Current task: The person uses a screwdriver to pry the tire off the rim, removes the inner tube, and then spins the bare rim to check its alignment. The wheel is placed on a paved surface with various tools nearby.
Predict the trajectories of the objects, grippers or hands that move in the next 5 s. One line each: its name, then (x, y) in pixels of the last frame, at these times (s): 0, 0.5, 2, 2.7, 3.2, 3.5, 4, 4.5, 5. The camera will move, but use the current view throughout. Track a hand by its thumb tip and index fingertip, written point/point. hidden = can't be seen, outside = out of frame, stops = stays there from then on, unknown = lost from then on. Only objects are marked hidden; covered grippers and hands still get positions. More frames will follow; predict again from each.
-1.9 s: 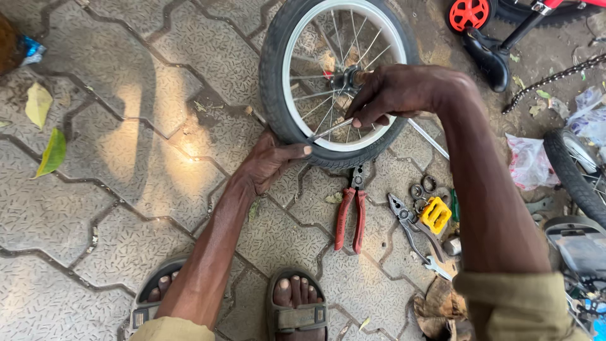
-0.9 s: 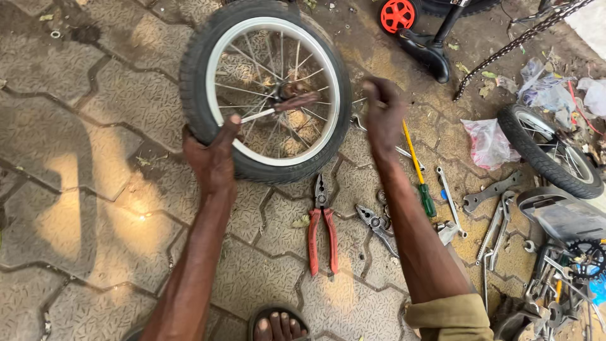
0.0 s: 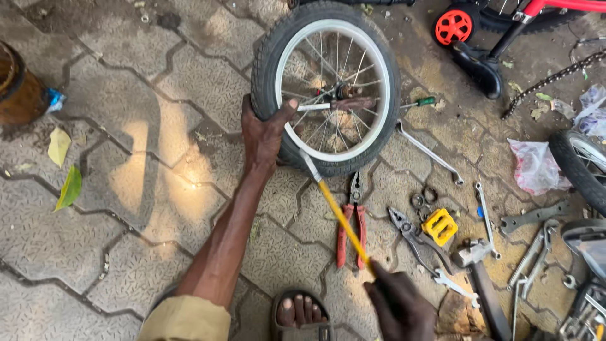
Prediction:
small spoked bicycle wheel with tire: (328, 89) (328, 95) (335, 95) (328, 99) (329, 107) (333, 94) (331, 95) (337, 93) (341, 96)
brown-handled screwdriver: (333, 105) (331, 113) (337, 93) (324, 101) (319, 101) (333, 78) stops
long yellow screwdriver with green handle: (345, 224) (340, 233) (362, 218) (360, 197) (361, 153) (352, 210) (354, 227) (403, 176) (371, 170)
left hand: (294, 104)/(273, 94) (302, 99)/(275, 93) (305, 71)/(285, 57) (295, 82)/(269, 54) (303, 72)/(269, 43) (299, 83)/(288, 80) (291, 76)/(297, 80) (294, 86)/(289, 103) (288, 57)/(287, 73)
right hand: (371, 288)/(377, 264) (356, 285)/(360, 263) (392, 281)/(396, 258) (407, 246)/(405, 229) (405, 157)/(400, 155) (377, 253)/(367, 260) (365, 285)/(376, 263) (571, 177)/(524, 180) (420, 179)/(410, 194)

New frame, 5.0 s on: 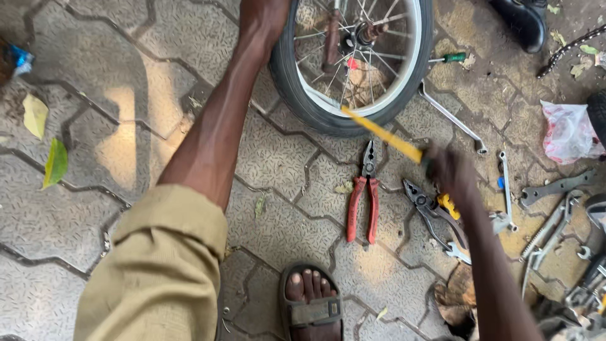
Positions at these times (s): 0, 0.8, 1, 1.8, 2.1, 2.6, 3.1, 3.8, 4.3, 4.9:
long yellow screwdriver with green handle: (383, 134) (352, 184) (388, 163) (377, 195) (379, 199) (351, 189) (438, 123) (374, 196) (356, 179) (423, 89)
left hand: outside/(286, 15) (293, 19)/(289, 46) (284, 27)/(284, 58) outside/(282, 14) (287, 35)/(294, 56) (290, 41)/(292, 60) (282, 48)/(289, 68) (280, 7)/(285, 31) (280, 23)/(287, 20) (283, 16)/(294, 36)
right hand: (435, 143)/(422, 158) (365, 242)/(371, 229) (495, 190)/(472, 215) (396, 256)/(404, 233) (401, 258)/(407, 238) (361, 246)/(369, 225) (604, 72)/(575, 72) (381, 254)/(388, 226) (369, 237)/(373, 211) (557, 17)/(539, 40)

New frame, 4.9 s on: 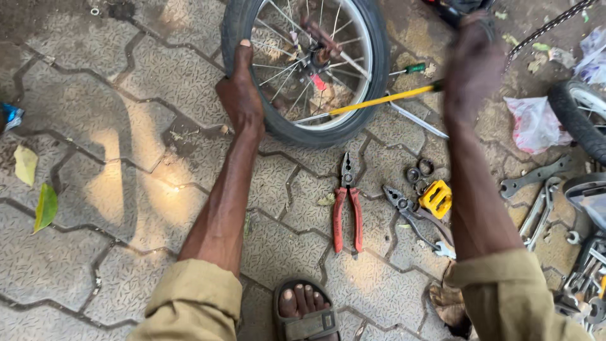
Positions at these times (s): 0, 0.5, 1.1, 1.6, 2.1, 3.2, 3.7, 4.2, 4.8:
small spoked bicycle wheel with tire: (306, 61) (315, 60) (316, 47) (311, 55) (310, 61) (307, 57) (317, 58) (320, 61) (323, 58)
brown-handled screwdriver: (337, 51) (337, 51) (346, 47) (443, 113) (374, 137) (322, 178) stops
long yellow screwdriver with green handle: (383, 99) (354, 221) (327, 220) stops
left hand: (243, 50)/(258, 66) (267, 17)/(222, 19) (306, 79)/(276, 33) (295, 92)/(285, 106) (310, 100)/(276, 46) (291, 94)/(312, 33) (327, 78)/(331, 35) (315, 87)/(325, 41) (324, 119)/(328, 57)
right hand: (487, 24)/(478, 45) (421, 187)/(417, 207) (342, 85)/(344, 78) (431, 124)/(421, 122) (355, 160)/(375, 129) (308, 158)/(305, 123) (318, 162)/(321, 132) (316, 152)/(325, 144) (327, 128)/(321, 128)

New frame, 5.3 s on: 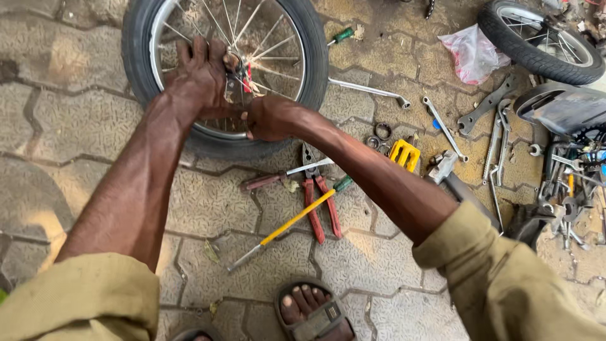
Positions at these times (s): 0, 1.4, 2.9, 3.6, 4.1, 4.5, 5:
small spoked bicycle wheel with tire: (225, 61) (233, 54) (223, 45) (214, 54) (218, 63) (216, 66) (224, 66)
black rubber inner tube: hidden (287, 64) (180, 106) (224, 26) (211, 43) (204, 47) (248, 46)
left hand: (244, 107)/(225, 33) (244, 79)/(227, 51) (253, 71)/(221, 25) (209, 67)/(194, 65) (206, 75)/(172, 40) (227, 105)/(203, 43) (222, 92)/(216, 50)
right hand: (246, 133)/(257, 132) (229, 135)/(226, 132) (192, 154)/(205, 149) (278, 88)/(292, 66) (282, 31)/(295, 46) (271, 40)/(282, 56) outside

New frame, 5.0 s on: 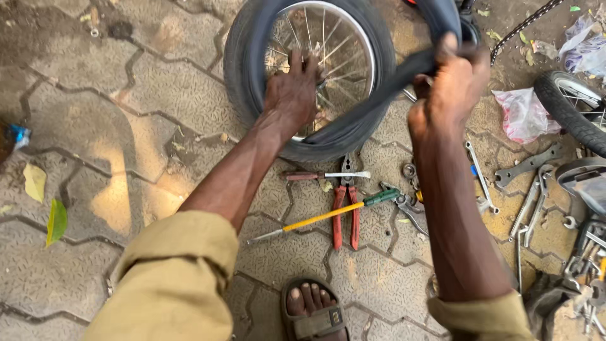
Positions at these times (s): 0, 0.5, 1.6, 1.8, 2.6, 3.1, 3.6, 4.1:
black rubber inner tube: (350, 62) (316, 79) (346, 74) (341, 75) (339, 80) (340, 76) (324, 83) (324, 84)
left hand: (301, 96)/(307, 59) (318, 109)/(314, 72) (321, 100)/(319, 45) (324, 104)/(316, 53) (320, 101)/(321, 55) (320, 98)/(328, 47) (320, 126)/(309, 66) (307, 124)/(298, 63)
right hand: (450, 30)/(453, 32) (293, 164)/(304, 128) (295, 160)/(307, 139) (295, 167)/(303, 142) (290, 163)/(290, 142) (289, 151)/(299, 140) (285, 172)/(291, 153) (274, 167)/(285, 157)

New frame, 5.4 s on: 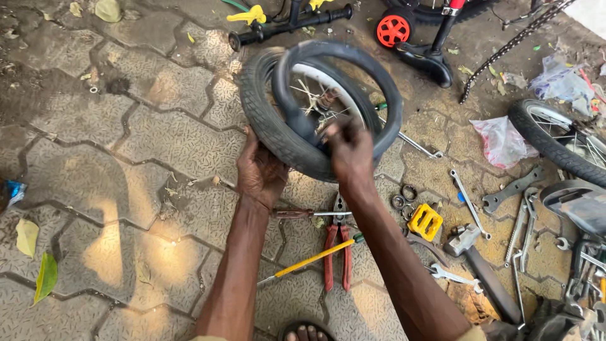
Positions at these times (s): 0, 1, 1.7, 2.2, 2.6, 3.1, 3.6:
small spoked bicycle wheel with tire: (309, 114) (309, 129) (303, 134) (343, 115) (353, 135) (340, 91) (334, 90)
black rubber inner tube: (337, 102) (590, 210) (437, 97) (418, 157) (428, 184) stops
left hand: (248, 135)/(271, 126) (278, 143)/(239, 130) (234, 143)/(254, 139) (305, 91)/(312, 82) (375, 106)/(357, 45) (357, 63)/(325, 25) (348, 49)/(301, 21)
right hand: (341, 128)/(337, 129) (600, 142)/(573, 138) (411, 156)/(412, 127) (363, 138)/(385, 91) (417, 106)/(435, 74) (381, 69)/(404, 42) (371, 52)/(398, 58)

